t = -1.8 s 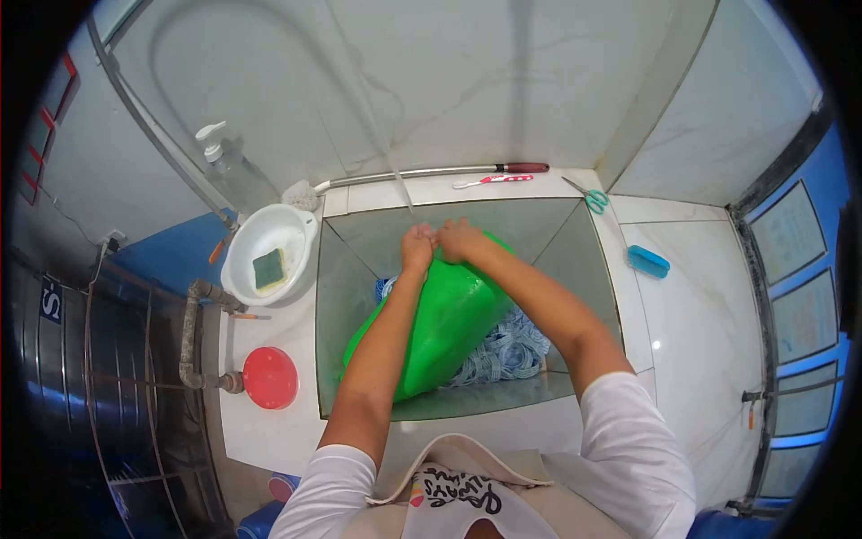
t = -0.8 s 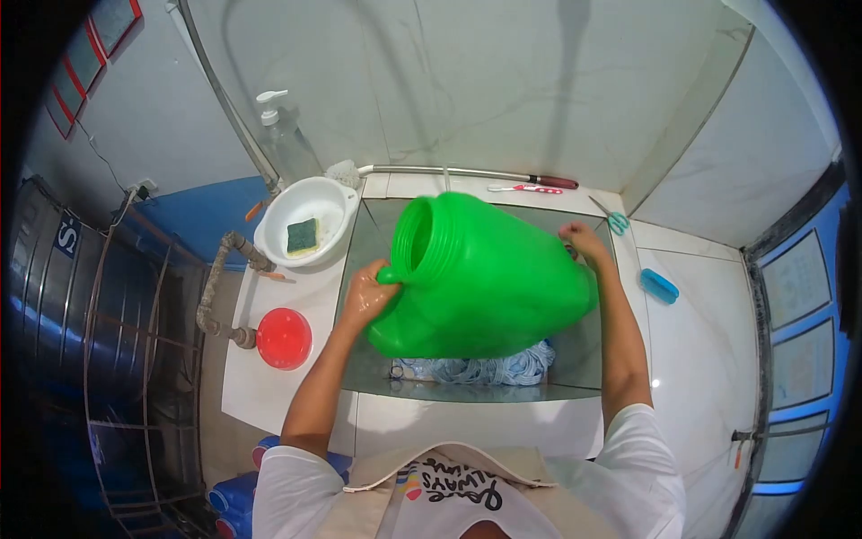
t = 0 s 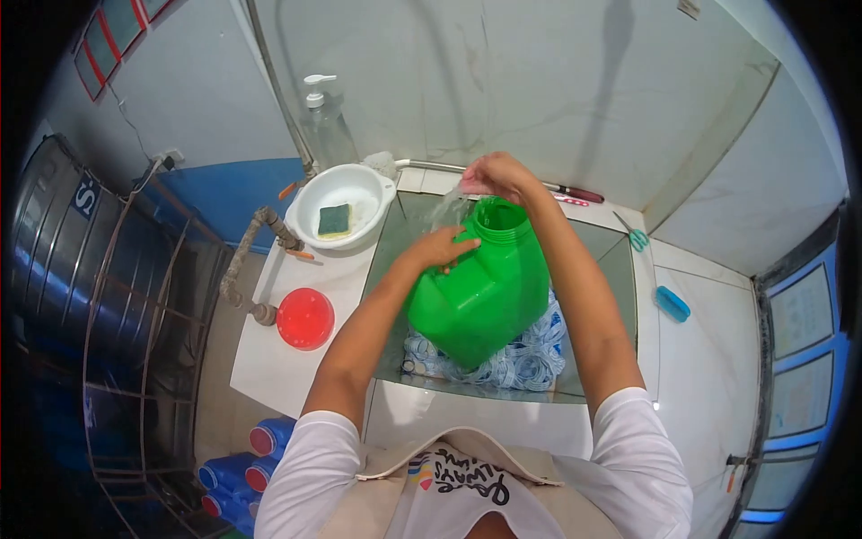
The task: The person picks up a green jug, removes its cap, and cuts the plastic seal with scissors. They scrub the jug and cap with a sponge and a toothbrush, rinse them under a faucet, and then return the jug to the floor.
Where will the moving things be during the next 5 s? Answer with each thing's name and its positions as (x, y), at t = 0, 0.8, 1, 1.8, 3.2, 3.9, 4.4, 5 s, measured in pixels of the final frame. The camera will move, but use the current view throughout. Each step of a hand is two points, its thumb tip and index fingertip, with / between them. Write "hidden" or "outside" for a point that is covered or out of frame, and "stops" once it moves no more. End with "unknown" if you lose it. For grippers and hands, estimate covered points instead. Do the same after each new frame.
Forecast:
green plastic jug: (481, 286) (452, 228) (508, 219) (590, 248) (585, 202) (514, 291) (533, 337) (467, 342)
large red jug cap: (306, 318) (306, 318) (306, 318) (306, 318) (306, 318) (309, 318) (300, 277) (475, 216)
orange valve lever: (300, 255) (300, 255) (303, 255) (268, 233) (302, 255) stops
left hand: (478, 240)/(464, 233) (276, 255)/(279, 253) (286, 252)/(295, 250) (264, 229)/(268, 226) (338, 213)/(334, 192) (341, 326)/(302, 286) (325, 298)/(291, 254) (450, 190)/(483, 192)
right hand: (473, 174)/(465, 182) (551, 119)/(559, 90) (599, 202)/(605, 179) (548, 293)/(549, 279) (554, 269)/(544, 258) (602, 284)/(605, 267) (557, 340)/(560, 322) (477, 169)/(475, 180)

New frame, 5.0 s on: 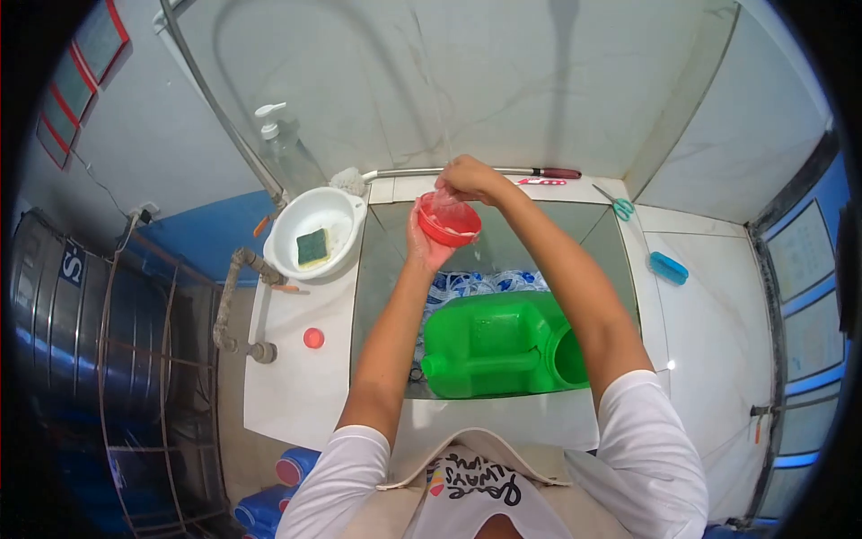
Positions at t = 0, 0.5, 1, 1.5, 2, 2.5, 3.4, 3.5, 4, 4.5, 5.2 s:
large red jug cap: (448, 220) (450, 211) (468, 228) (457, 210) (451, 211) (446, 236) (461, 226) (479, 220) (482, 231) (466, 233) (466, 234)
small red spout cap: (314, 338) (314, 338) (314, 338) (314, 338) (314, 338) (302, 332) (437, 226) (459, 218) hidden hidden hidden
left hand: (419, 198)/(452, 193) (424, 204)/(430, 195) (446, 218)/(459, 215) (435, 204)/(437, 193) (396, 269)/(398, 260) (324, 338)/(317, 323) (438, 208)/(440, 211) (461, 198)/(463, 201) (472, 208)/(471, 205) (461, 211)/(465, 207) (440, 347)/(434, 345)
right hand: (442, 171)/(443, 183) (448, 180)/(452, 185) (449, 186)/(448, 190) (458, 245)/(457, 232) (466, 244)/(455, 237) (442, 206)/(440, 210) (473, 263)/(459, 257) (480, 259)/(470, 249) (485, 266)/(474, 255) (472, 267)/(463, 263) (456, 210)/(457, 214)

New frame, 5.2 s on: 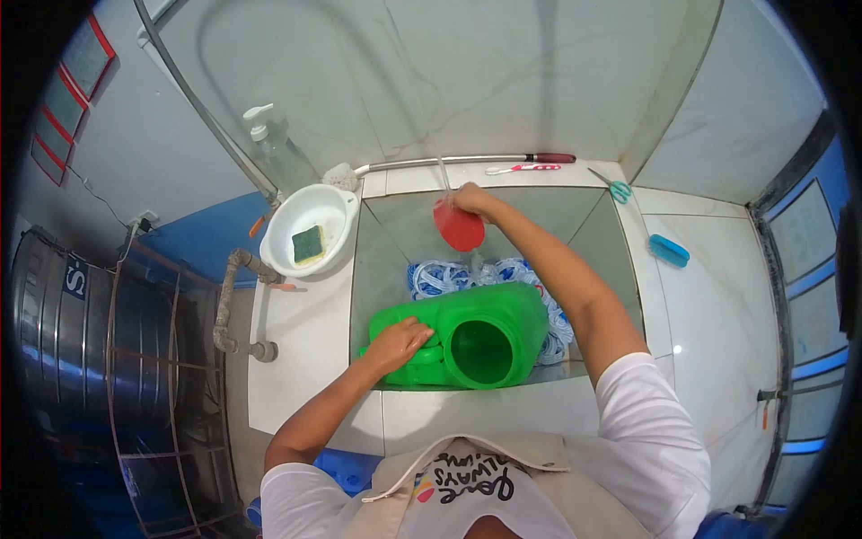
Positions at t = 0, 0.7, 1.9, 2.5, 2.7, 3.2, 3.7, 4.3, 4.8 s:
green plastic jug: (461, 336) (539, 340) (544, 340) (534, 338) (537, 337) (545, 328) (503, 304) (486, 299) (471, 287)
large red jug cap: (459, 224) (460, 213) (469, 205) (452, 223) (448, 218) (582, 205) (562, 253) (501, 226) (469, 205)
small red spout cap: hidden hidden (487, 359) (477, 354) (474, 352) (467, 349) (424, 310) hidden hidden
left hand: (436, 339)/(432, 336) (492, 345)/(489, 324) (509, 401)/(508, 386) (499, 372)/(496, 355) (504, 367)/(492, 359) (541, 356)/(541, 341) (506, 293)/(492, 281) (470, 279)/(450, 273) (437, 246)/(427, 241)
right hand: (449, 200)/(450, 204) (471, 250)/(461, 246) (470, 247)/(456, 238) (441, 199)/(444, 200) (438, 209)/(439, 201) (588, 175)/(590, 171) (544, 278)/(545, 234) (502, 178)/(516, 186) (444, 179)/(443, 188)

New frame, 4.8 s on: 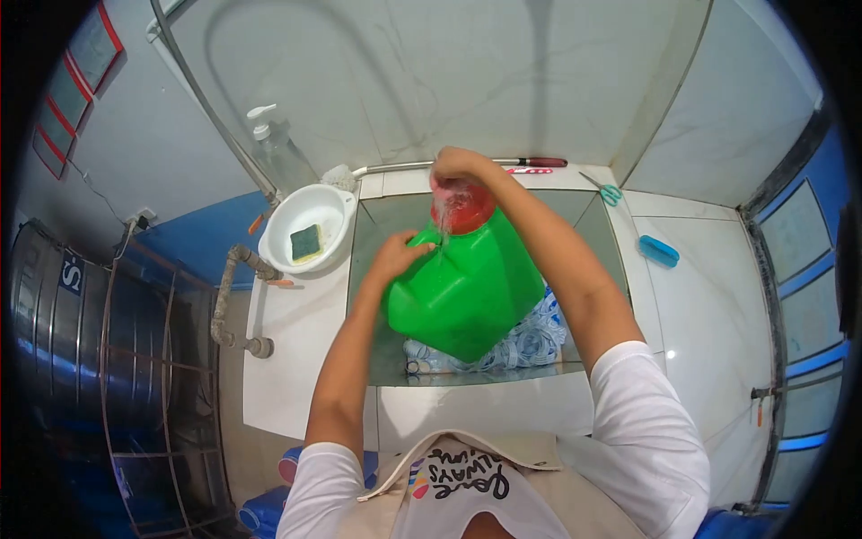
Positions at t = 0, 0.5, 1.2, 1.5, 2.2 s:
green plastic jug: (465, 286) (465, 287) (470, 284) (467, 298) (278, 394)
large red jug cap: (463, 205) (463, 202) (473, 202) (490, 228) (159, 365)
small red spout cap: hidden hidden hidden (383, 316) (282, 482)
left hand: (432, 244)/(423, 240) (446, 230)/(433, 238) (443, 236)/(431, 226) (450, 271)/(447, 258) (241, 435)/(227, 410)
right hand: (440, 179)/(439, 188) (429, 165)/(425, 173) (426, 164)/(426, 171) (512, 180)/(507, 179) (547, 245)/(541, 220)

